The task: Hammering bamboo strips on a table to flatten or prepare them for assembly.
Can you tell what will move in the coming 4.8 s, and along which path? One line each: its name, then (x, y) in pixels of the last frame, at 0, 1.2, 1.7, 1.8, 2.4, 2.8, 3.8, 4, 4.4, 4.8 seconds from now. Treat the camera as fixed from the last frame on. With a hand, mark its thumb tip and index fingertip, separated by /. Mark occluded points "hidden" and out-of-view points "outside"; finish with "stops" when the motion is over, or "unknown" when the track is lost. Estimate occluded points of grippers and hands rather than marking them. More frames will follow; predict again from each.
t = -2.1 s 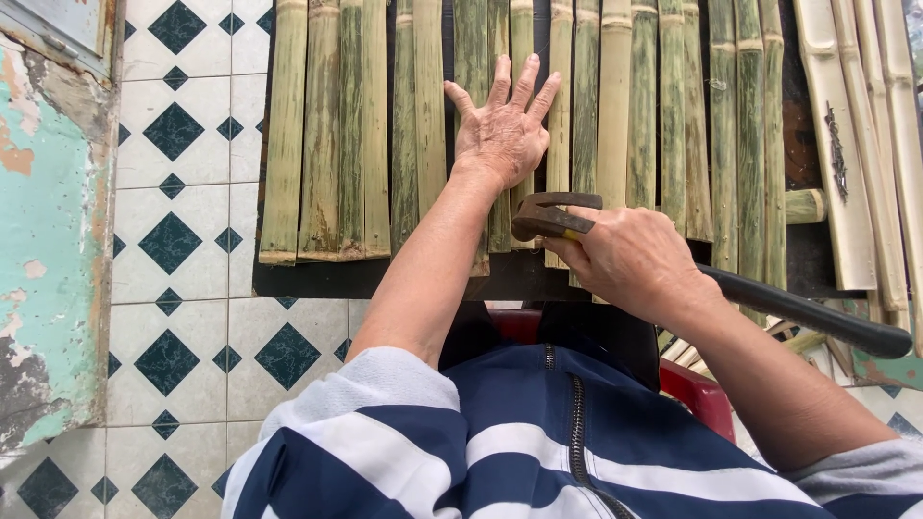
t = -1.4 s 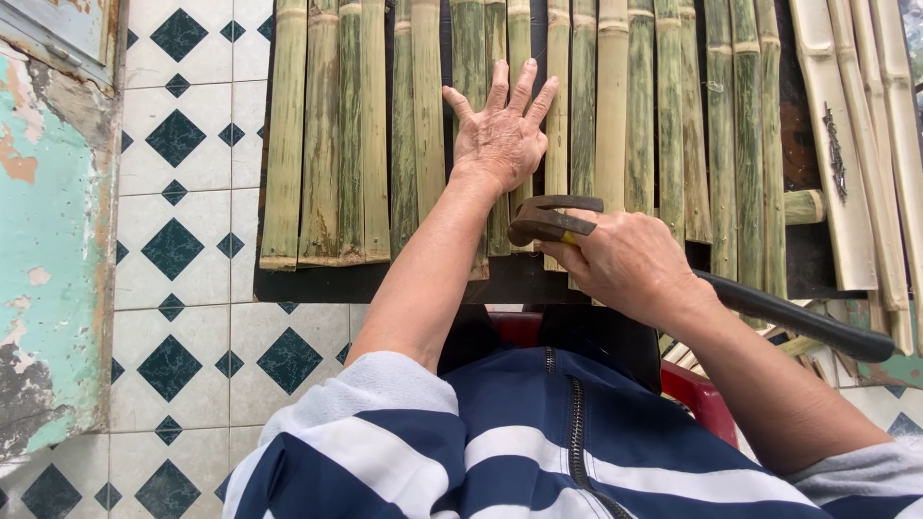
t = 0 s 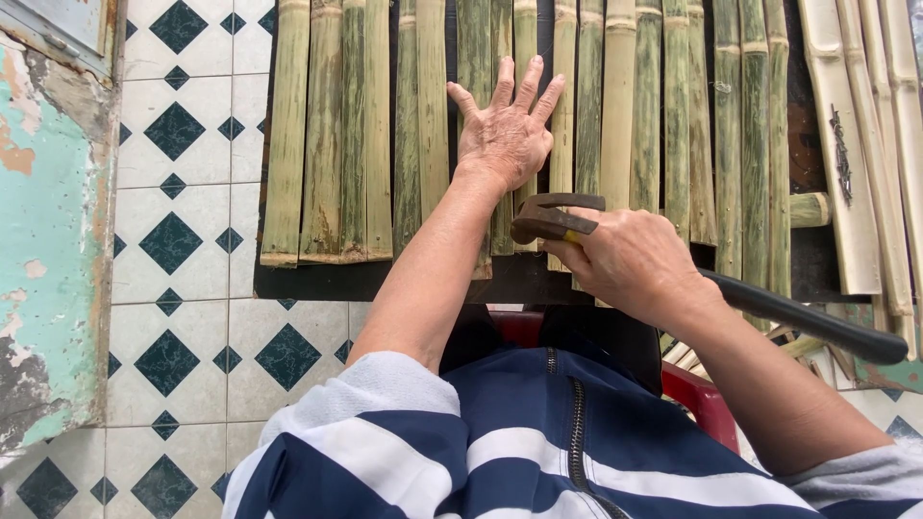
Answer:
claw hammer with yellow and black handle: (691, 277) (701, 266) (698, 270) (699, 268) (695, 268) (693, 246) (612, 211) (611, 199) (541, 204) (447, 209)
left hand: (542, 125)/(561, 75) (542, 123)/(562, 74) (542, 123)/(561, 74) (542, 123)/(560, 74) (539, 122)/(560, 74) (539, 122)/(563, 73) (617, 157)/(590, 97) (631, 169)/(596, 79) (583, 188)/(561, 122) (479, 211)/(468, 194)
right hand: (547, 244)/(549, 212) (554, 234)/(562, 212) (549, 239)/(568, 220) (553, 239)/(568, 219) (551, 235)/(571, 222) (572, 212)/(588, 191) (628, 88)/(622, 96) (628, 106)/(626, 80) (615, 149)/(602, 119) (501, 158)/(506, 93)

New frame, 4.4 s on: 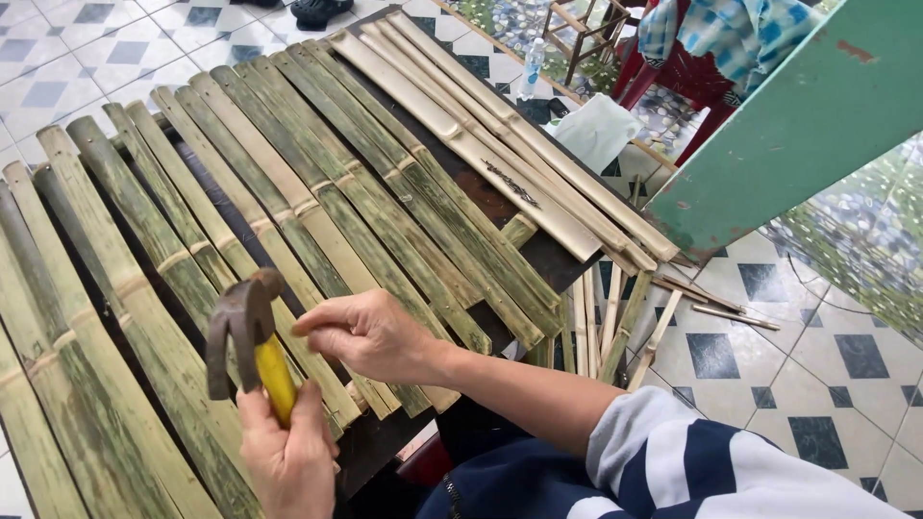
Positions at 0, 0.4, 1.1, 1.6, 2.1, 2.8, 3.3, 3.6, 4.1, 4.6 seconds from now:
claw hammer with yellow and black handle: (288, 418) (244, 458) outside outside outside outside outside outside outside outside
left hand: (310, 383)/(265, 345) (275, 436)/(262, 426) (259, 439)/(236, 434) (236, 466)/(219, 497) (266, 434)/(282, 463) (269, 459)/(270, 466) (264, 455)/(266, 465) (272, 457)/(274, 453) (261, 444)/(271, 446) (252, 442)/(266, 460)
right hand: (311, 341)/(289, 326) (275, 372)/(245, 322) (266, 376)/(245, 329) (246, 396)/(226, 350) (251, 385)/(227, 339) (252, 386)/(232, 339) (249, 388)/(233, 337) (255, 371)/(246, 326) (245, 393)/(220, 346) (243, 394)/(218, 349)

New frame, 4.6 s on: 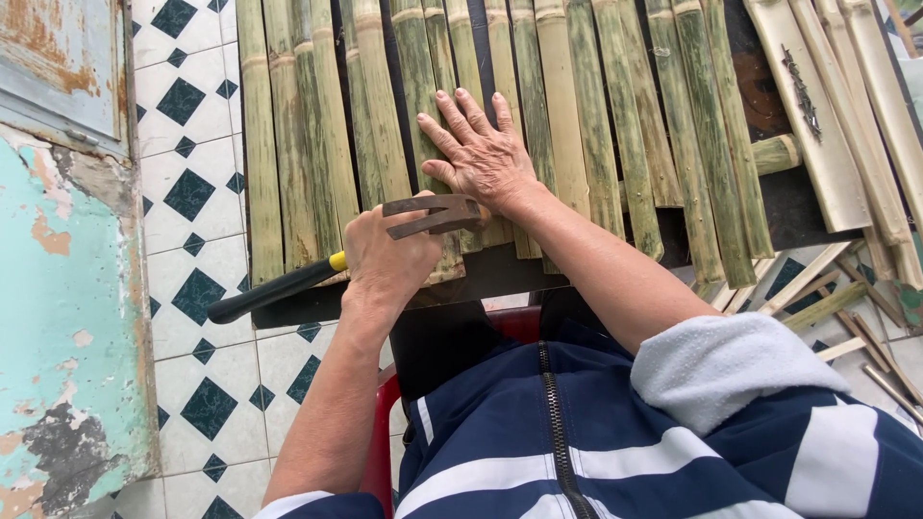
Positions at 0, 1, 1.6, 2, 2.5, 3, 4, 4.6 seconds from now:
claw hammer with yellow and black handle: (340, 261) (360, 286) (343, 270) (347, 263) (351, 259) (341, 258) (357, 265) (345, 263)
left hand: (428, 207)/(429, 228) (432, 233)/(438, 246) (427, 211)/(430, 223) (416, 223)/(427, 241) (426, 220)/(433, 229) (427, 209)/(432, 216) (429, 216)/(433, 228) (432, 203)/(426, 230)

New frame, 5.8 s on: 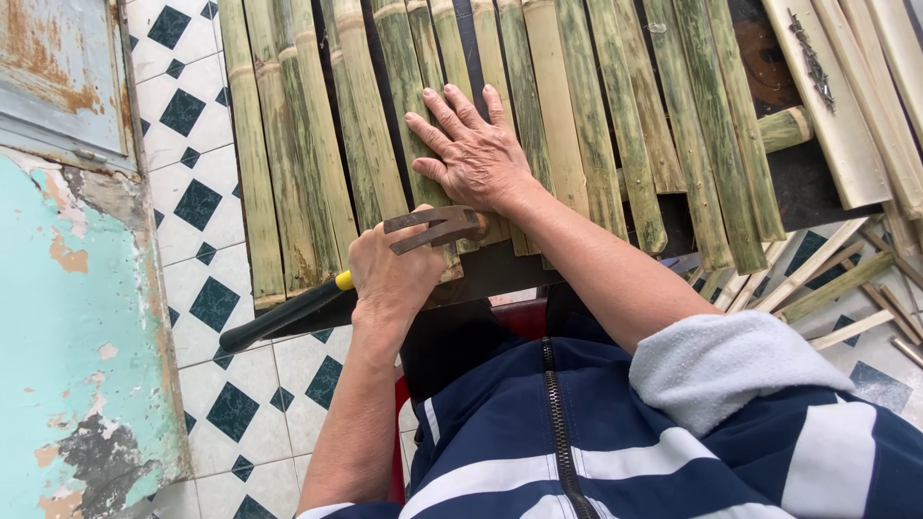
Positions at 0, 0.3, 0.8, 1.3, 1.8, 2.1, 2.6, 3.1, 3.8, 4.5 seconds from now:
claw hammer with yellow and black handle: (348, 278) (332, 279) (348, 280) (347, 281) (337, 288) (351, 285) (350, 284) (349, 286) (348, 287) (358, 294)
left hand: (421, 228)/(428, 231) (406, 220)/(409, 237) (415, 232)/(429, 241) (416, 232)/(423, 227) (407, 221)/(410, 234) (413, 237)/(426, 236) (429, 222)/(422, 230) (414, 235)/(428, 229) (418, 226)/(426, 247) (420, 243)/(431, 241)

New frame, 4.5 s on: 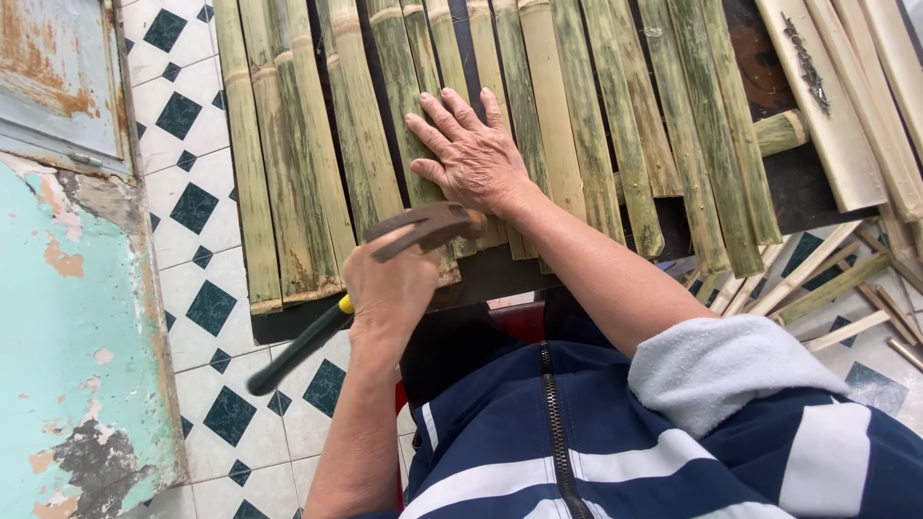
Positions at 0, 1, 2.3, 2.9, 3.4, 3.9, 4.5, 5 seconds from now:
claw hammer with yellow and black handle: (353, 300) (548, 194) (613, 240) (619, 241) (620, 245) (615, 240) (609, 242) (619, 243)
left hand: (415, 247)/(426, 245) (463, 209)/(474, 181) (510, 142)/(507, 88) stops
right hand: (413, 166)/(408, 114) (520, 209)/(495, 154) (481, 236)/(500, 216) (480, 239)/(497, 215) (484, 241)/(503, 218) (487, 231)/(489, 203) (484, 238)/(483, 219) (485, 244)/(495, 222)

